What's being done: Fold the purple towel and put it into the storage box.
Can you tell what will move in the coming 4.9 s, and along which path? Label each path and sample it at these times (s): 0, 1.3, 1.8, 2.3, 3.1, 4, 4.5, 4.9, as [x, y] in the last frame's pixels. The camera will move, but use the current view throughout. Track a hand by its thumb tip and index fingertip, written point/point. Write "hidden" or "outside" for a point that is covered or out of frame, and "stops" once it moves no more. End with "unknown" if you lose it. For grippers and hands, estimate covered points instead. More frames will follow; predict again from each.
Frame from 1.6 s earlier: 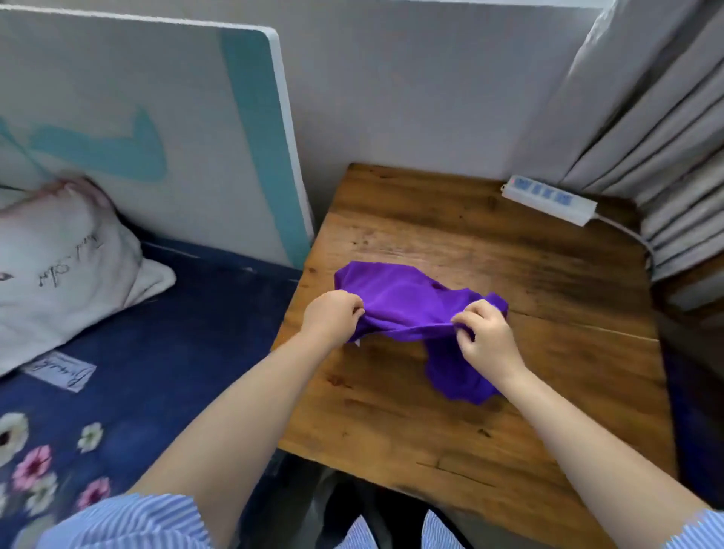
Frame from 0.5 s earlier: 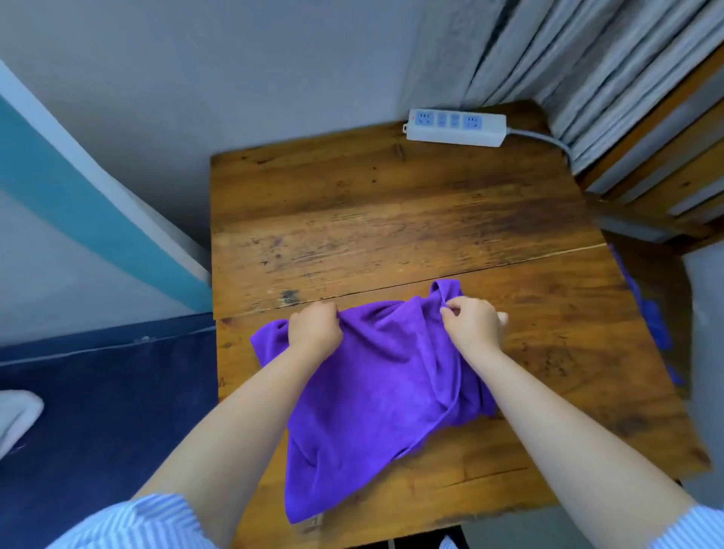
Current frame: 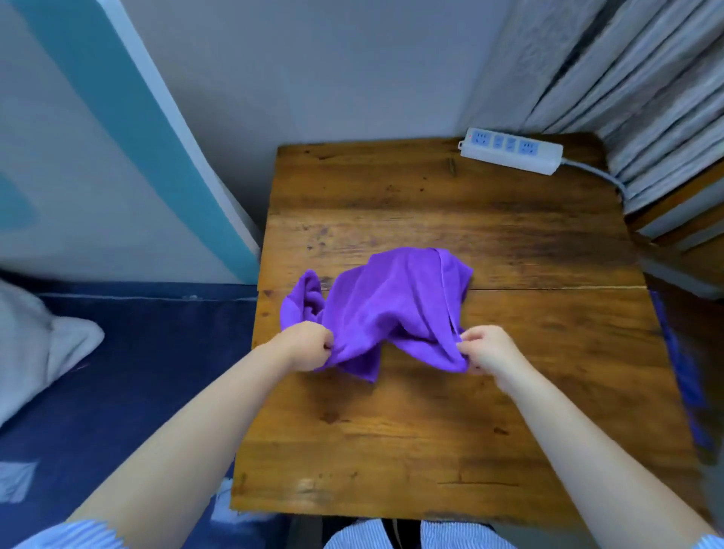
purple towel: [390, 306] [379, 227] [396, 306] [385, 327] [399, 314] [412, 362] [413, 336] [393, 330]
left hand: [324, 343]/[320, 351] [219, 107]/[217, 96] unknown
right hand: [459, 350]/[457, 352] [596, 64]/[580, 72] [519, 288]/[515, 283] [512, 266]/[493, 251] [490, 353]/[489, 349] [472, 282]/[465, 270] [470, 266]/[469, 277] [447, 245]/[438, 249]

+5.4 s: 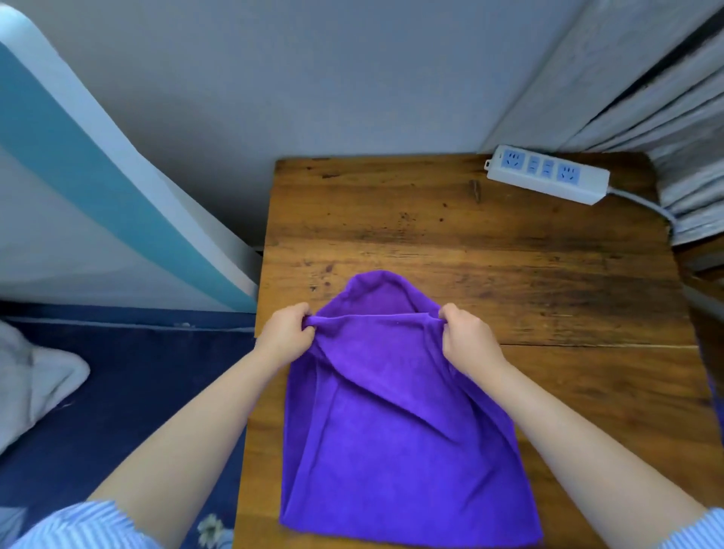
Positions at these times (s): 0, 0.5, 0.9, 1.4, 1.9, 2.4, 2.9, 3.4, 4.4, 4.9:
purple towel: [396, 424] [398, 428] [398, 440] [390, 433] [392, 432] [397, 438] [394, 437] [395, 443] [409, 443] [406, 457]
left hand: [308, 326]/[309, 327] [319, 311]/[319, 310] [326, 350]/[330, 349] [306, 360]/[310, 357] [300, 365]/[306, 366] [293, 339]/[299, 342] [301, 342]/[307, 336] [368, 317]/[370, 311] [297, 336]/[283, 346] [239, 348]/[246, 351]
right hand: [451, 326]/[443, 318] [451, 333]/[449, 322] [464, 388]/[459, 385] [432, 386]/[447, 382] [445, 405]/[454, 402] [489, 367]/[485, 373] [449, 418]/[444, 403] [475, 431]/[477, 426] [558, 380]/[561, 384] [599, 405]/[611, 428]

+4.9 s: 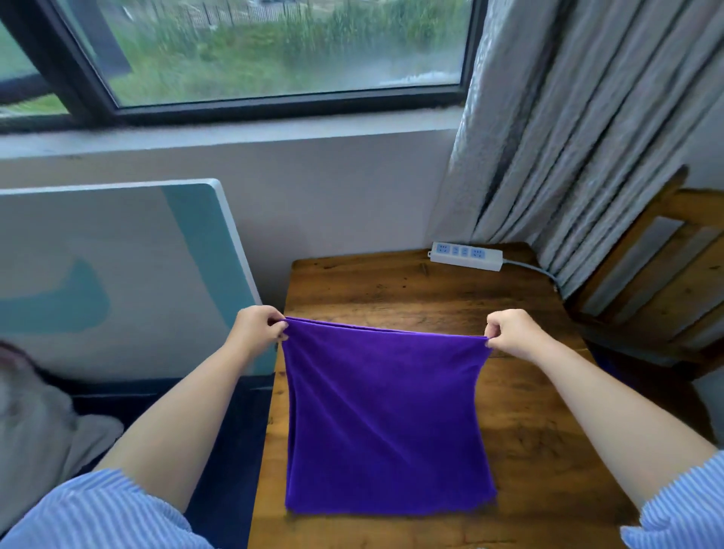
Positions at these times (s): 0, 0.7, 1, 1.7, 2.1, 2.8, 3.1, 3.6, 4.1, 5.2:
purple towel: [387, 419] [399, 262] [406, 272] [375, 218] [386, 323] [396, 409] [397, 415] stops
left hand: [281, 325]/[284, 329] [233, 212]/[249, 204] [237, 188]/[251, 180] [232, 172]/[235, 169] [293, 358]/[293, 359] [302, 503]/[310, 497] [335, 431]/[332, 427] [372, 357]/[365, 341] [343, 340]/[338, 328] [327, 344]/[329, 341]
right hand: [487, 343]/[490, 347] [577, 210]/[560, 196] [593, 186]/[573, 174] [513, 155]/[501, 144] [500, 358]/[494, 356] outside/[519, 541] [464, 454]/[473, 464] [400, 375]/[401, 351] [437, 341]/[440, 323] [467, 334]/[462, 333]

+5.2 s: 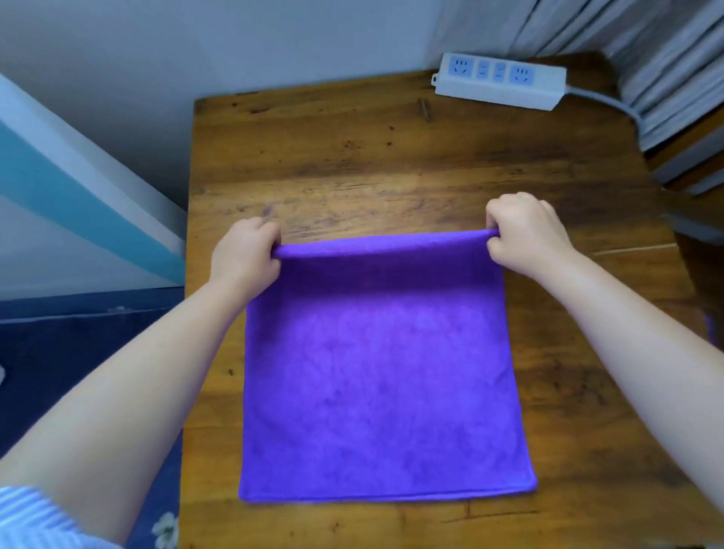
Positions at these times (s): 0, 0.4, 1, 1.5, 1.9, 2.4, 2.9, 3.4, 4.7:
purple towel: [382, 362] [380, 416] [383, 419] [381, 427] [383, 420] [383, 420] [383, 420] [383, 420] [453, 431]
left hand: [263, 253]/[266, 247] [237, 422]/[236, 419] [239, 517]/[253, 515] [282, 482]/[278, 475] [331, 391]/[322, 349] [312, 390]/[296, 347] [307, 465]/[283, 421] [417, 401]/[411, 353] [399, 346]/[404, 346]
right hand: [500, 231]/[494, 231] [549, 399]/[540, 401] [560, 510]/[545, 513] [493, 494]/[483, 469] [361, 394]/[359, 349] [488, 364]/[503, 326] [460, 461]/[475, 412] [493, 480]/[541, 443] [558, 459]/[553, 458]

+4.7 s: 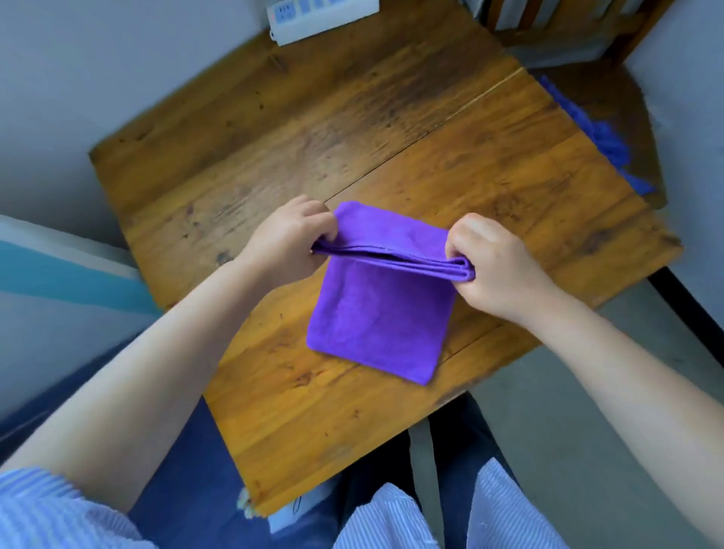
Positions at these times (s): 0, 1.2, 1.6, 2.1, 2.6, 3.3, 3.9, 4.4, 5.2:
purple towel: [387, 289] [376, 323] [382, 310] [382, 308] [349, 389] outside hidden hidden outside
left hand: [313, 245]/[319, 244] [330, 336]/[312, 326] [329, 334]/[305, 316] [314, 343]/[307, 345] [299, 447]/[292, 446] unknown
right hand: [462, 264]/[454, 262] [363, 291]/[346, 271] [338, 264]/[322, 242] [345, 258]/[338, 240] [316, 330]/[308, 330] outside unknown

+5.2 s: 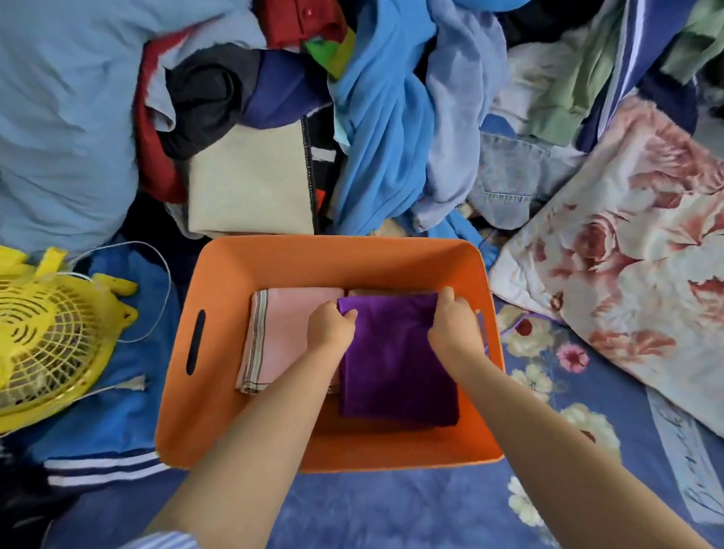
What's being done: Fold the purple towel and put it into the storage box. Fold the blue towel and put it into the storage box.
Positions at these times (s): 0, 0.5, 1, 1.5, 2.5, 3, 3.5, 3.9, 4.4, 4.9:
purple towel: [396, 357] [389, 333] [388, 342] [388, 342] [388, 342] hidden hidden hidden hidden hidden
left hand: [350, 307]/[340, 312] [364, 321]/[355, 289] [374, 334]/[360, 303] [330, 293]/[336, 263] unknown
right hand: [447, 321]/[441, 304] [413, 318]/[423, 289] [399, 323]/[417, 294] [450, 287]/[441, 259] unknown

